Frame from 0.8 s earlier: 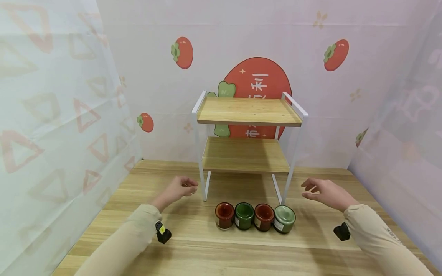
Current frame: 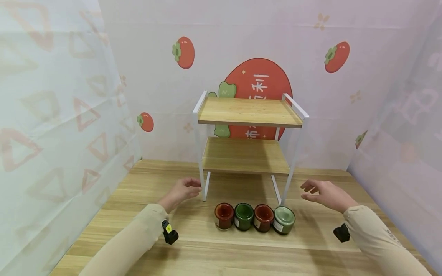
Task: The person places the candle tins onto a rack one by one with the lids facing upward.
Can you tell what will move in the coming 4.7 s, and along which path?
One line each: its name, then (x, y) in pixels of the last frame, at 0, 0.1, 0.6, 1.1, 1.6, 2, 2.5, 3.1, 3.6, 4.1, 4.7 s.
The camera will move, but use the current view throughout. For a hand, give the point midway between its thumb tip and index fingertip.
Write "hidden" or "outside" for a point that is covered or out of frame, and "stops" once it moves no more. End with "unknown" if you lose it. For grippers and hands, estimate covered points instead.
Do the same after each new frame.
right hand: (302, 194) (302, 194) (302, 195) (303, 192) (299, 195) (292, 200) (287, 208) (285, 215) (285, 217) (285, 218) (284, 221)

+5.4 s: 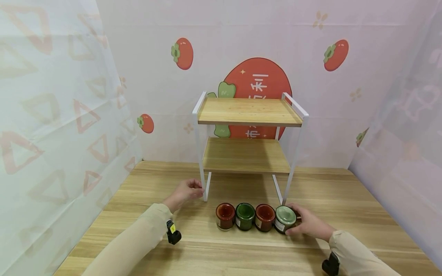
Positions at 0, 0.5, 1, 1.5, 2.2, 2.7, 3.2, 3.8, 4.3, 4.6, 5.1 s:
green glass candle jar with black lid: (285, 219) (285, 219) (290, 211) (291, 204) (294, 204) (295, 200) (295, 191) (288, 171) (273, 140) (263, 120) (244, 96)
right hand: (285, 222) (284, 223) (290, 213) (292, 206) (295, 201) (296, 197) (297, 189) (291, 167) (276, 134) (265, 112) (245, 89)

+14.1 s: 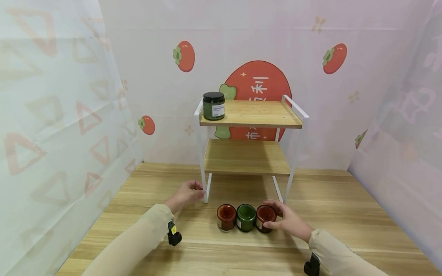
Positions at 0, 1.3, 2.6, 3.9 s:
amber glass candle jar with black lid: (266, 219) (266, 219) (266, 219) (270, 201)
right hand: (264, 214) (264, 219) (264, 220) (270, 202)

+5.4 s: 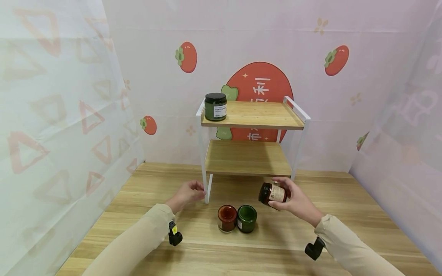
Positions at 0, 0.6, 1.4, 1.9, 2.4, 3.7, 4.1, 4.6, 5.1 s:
amber glass candle jar with black lid: (273, 194) (271, 197) (271, 192) (270, 186) (268, 174) (260, 125) (253, 114) (246, 102) (244, 96)
right hand: (272, 192) (271, 193) (271, 189) (272, 183) (271, 172) (262, 120) (255, 108) (249, 93) (245, 89)

